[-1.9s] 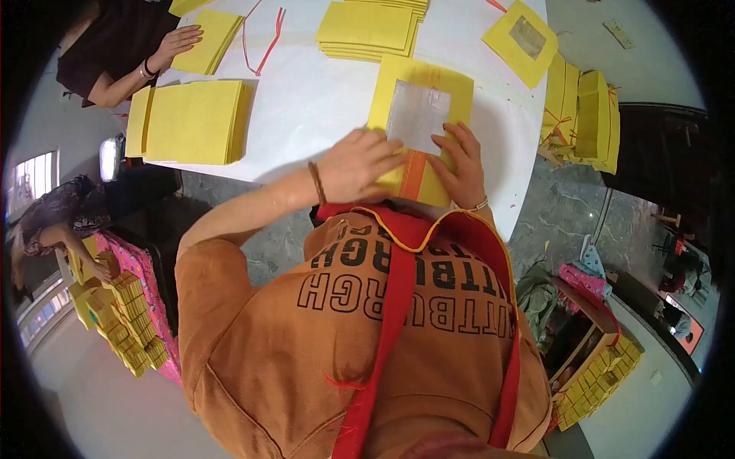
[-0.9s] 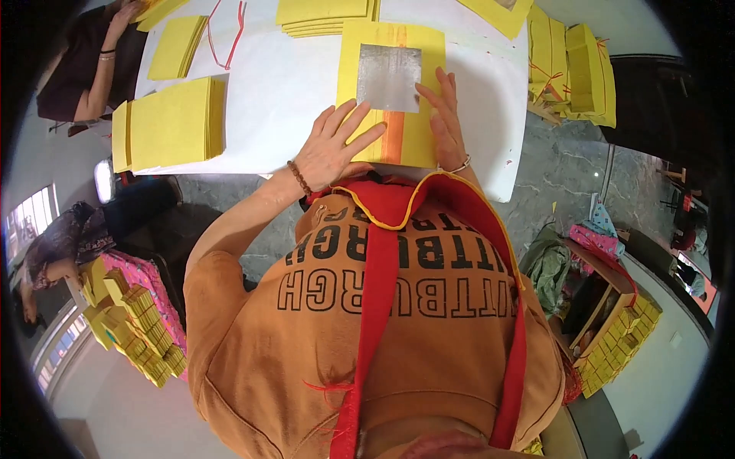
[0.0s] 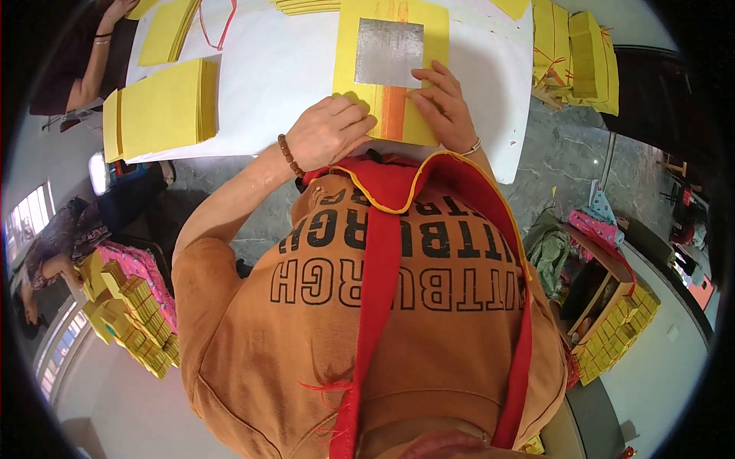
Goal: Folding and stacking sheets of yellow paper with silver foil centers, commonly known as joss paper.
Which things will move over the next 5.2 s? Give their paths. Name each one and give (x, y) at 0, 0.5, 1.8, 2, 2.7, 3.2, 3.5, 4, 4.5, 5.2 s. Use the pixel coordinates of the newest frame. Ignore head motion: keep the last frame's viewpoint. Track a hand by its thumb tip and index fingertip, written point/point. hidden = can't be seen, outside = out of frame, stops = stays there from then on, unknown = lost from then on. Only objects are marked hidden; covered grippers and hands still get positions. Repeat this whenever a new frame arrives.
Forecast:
left hand: (362, 138)/(376, 119) (361, 116)/(360, 113) (354, 110)/(366, 78) (336, 89)/(367, 74) (349, 77)/(348, 73) (348, 72)/(347, 78) (344, 69)/(343, 73) (407, 102)/(413, 66) (384, 86)/(395, 61) (385, 115)/(389, 64)
right hand: (418, 100)/(410, 95) (446, 91)/(410, 98) (418, 107)/(412, 94) (421, 106)/(414, 88) (420, 102)/(427, 84) (422, 86)/(435, 67) (422, 85)/(435, 67) (422, 86)/(433, 67) (382, 91)/(396, 54) (406, 77)/(414, 40)

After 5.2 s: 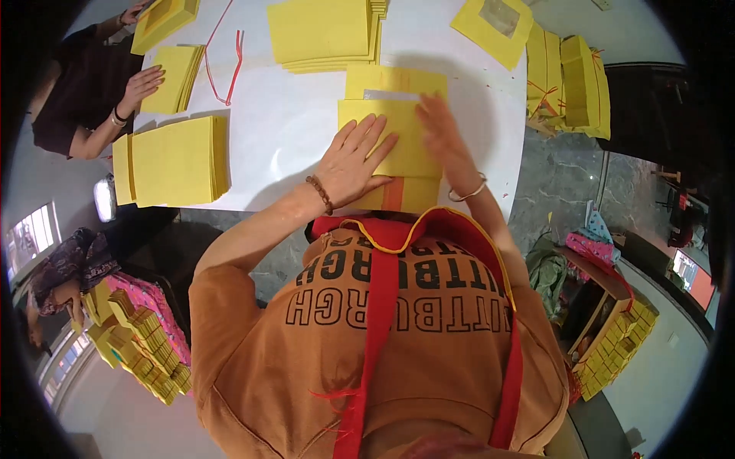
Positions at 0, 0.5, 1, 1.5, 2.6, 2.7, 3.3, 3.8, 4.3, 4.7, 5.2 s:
yellow joss paper with silver foil and central orange stripe: (390, 138) (335, 32) (334, 36) (325, 48) stops
yellow joss paper with silver foil and central orange stripe: hidden (393, 135) (393, 135) (393, 135) (391, 131) (391, 130) (392, 128) (393, 126) (392, 127) (393, 128) (392, 167)
left hand: (388, 179)/(392, 131) (306, 65)/(331, 22) (325, 58)/(357, 36) (322, 68)/(358, 35) (356, 193)/(358, 184) (354, 187)/(356, 182) (354, 177)/(356, 179) (355, 171)/(358, 175) (354, 171)/(356, 175) (353, 190)/(371, 149) (346, 196)/(364, 182)
right hand: (408, 145)/(415, 106) (475, 136)/(472, 120) (452, 149)/(449, 134) (422, 171)/(423, 150) (433, 164)/(415, 157) (440, 158)/(416, 156) (446, 153)/(416, 155) (447, 155)/(421, 143) (445, 158)/(423, 146) (423, 169)/(419, 155) (427, 203)/(426, 196)

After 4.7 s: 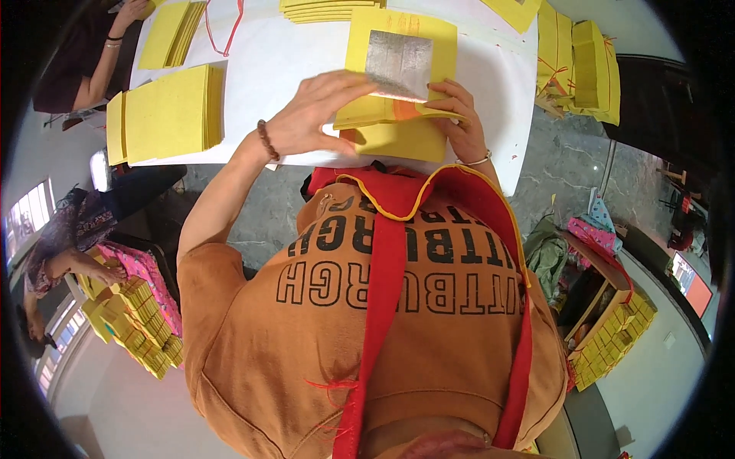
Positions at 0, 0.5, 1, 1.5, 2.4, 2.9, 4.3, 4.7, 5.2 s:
yellow joss paper with silver foil and central orange stripe: (399, 76) (396, 113) (404, 91) (401, 90) (400, 90) (400, 90) outside outside outside
left hand: (353, 136)/(375, 93) (346, 142)/(366, 127) (358, 99)/(357, 94) (359, 98)/(359, 95) (418, 127)/(430, 86) (392, 109)/(406, 81) outside (314, 13)/outside (330, 26)/outside
right hand: (429, 122)/(426, 106) (433, 155)/(432, 146) (430, 124)/(435, 110) (428, 119)/(442, 93) (428, 119)/(441, 94) (382, 125)/(398, 84) (459, 104)/(459, 77) (439, 115)/(443, 89) (415, 120)/(416, 98)

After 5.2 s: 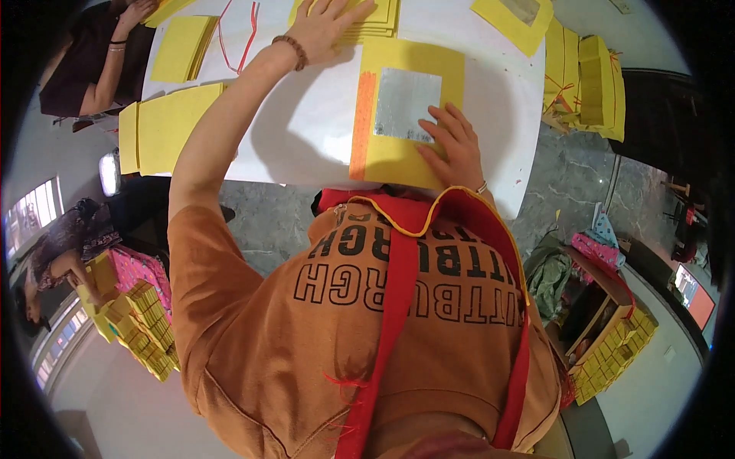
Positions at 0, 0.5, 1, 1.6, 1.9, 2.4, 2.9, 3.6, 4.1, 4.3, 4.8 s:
yellow joss paper with silver foil and orange edge: (408, 108) (406, 109) (408, 108) (408, 107) (411, 102) (407, 129) (410, 110) stops
left hand: (341, 48)/(371, 2) (371, 174)/(383, 154) (371, 140)/(370, 143) (372, 134)/(379, 131) (367, 134)/(381, 110) (370, 155)/(374, 139) (374, 109)/(371, 109) (426, 135)/(436, 98) (407, 130)/(423, 101) (388, 99)/(390, 69) (404, 150)/(413, 95)
right hand: (422, 146)/(424, 124) (427, 143)/(420, 132) (462, 131)/(425, 135) (430, 152)/(426, 135) (437, 142)/(431, 131) (432, 168)/(429, 157) (436, 125)/(450, 100) (437, 122)/(451, 100) (390, 135)/(406, 93) (386, 126)/(407, 90) (414, 122)/(445, 85)

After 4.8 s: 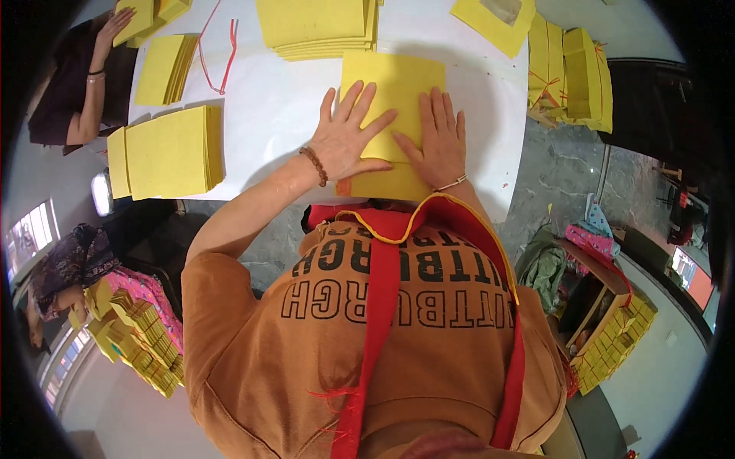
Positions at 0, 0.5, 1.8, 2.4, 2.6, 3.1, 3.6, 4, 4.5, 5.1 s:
yellow joss paper with silver foil and orange edge: (392, 123) (375, 78) (318, 2) stops
left hand: (388, 163)/(394, 108) (339, 99)/(372, 61) (325, 60)/(347, 26) (351, 186)/(363, 171) (356, 162)/(355, 159) (358, 154)/(357, 154) (356, 148)/(355, 150) (347, 168)/(364, 119) (344, 154)/(340, 143) (352, 107)/(334, 122)
right hand: (397, 134)/(425, 95) (461, 126)/(466, 101) (400, 150)/(401, 121) (400, 145)/(398, 128) (421, 132)/(403, 131) (436, 123)/(405, 130) (419, 154)/(407, 140) (417, 151)/(403, 138) (418, 172)/(416, 155) (420, 132)/(435, 110)

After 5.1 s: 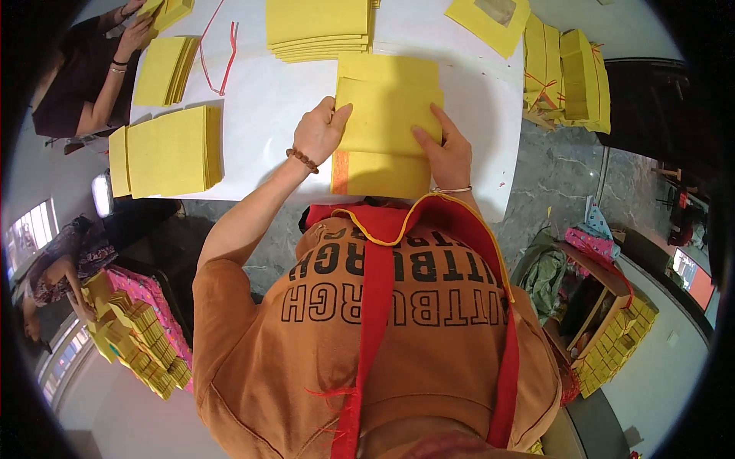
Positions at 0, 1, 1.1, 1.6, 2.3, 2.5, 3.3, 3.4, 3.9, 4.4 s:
yellow joss paper with silver foil and orange edge: (388, 118) (388, 118) (387, 120) (385, 115) (391, 108) (352, 18) (325, 23) (327, 22) (320, 18) (320, 18)
left hand: (349, 107)/(331, 121) (398, 144)/(407, 109) (389, 138)/(403, 110) (384, 155)/(386, 100) (367, 130)/(389, 99) (307, 43)/(333, 6) (316, 60)/(341, 21) (317, 57)/(340, 19) (312, 50)/(337, 9) (357, 189)/(373, 160)
right hand: (417, 130)/(432, 109) (392, 143)/(404, 106) (377, 147)/(393, 104) (369, 146)/(384, 112) (474, 104)/(473, 84) (485, 115)/(484, 103) (458, 128)/(454, 119) (455, 127)/(451, 118) (437, 141)/(443, 124) (406, 153)/(408, 142)

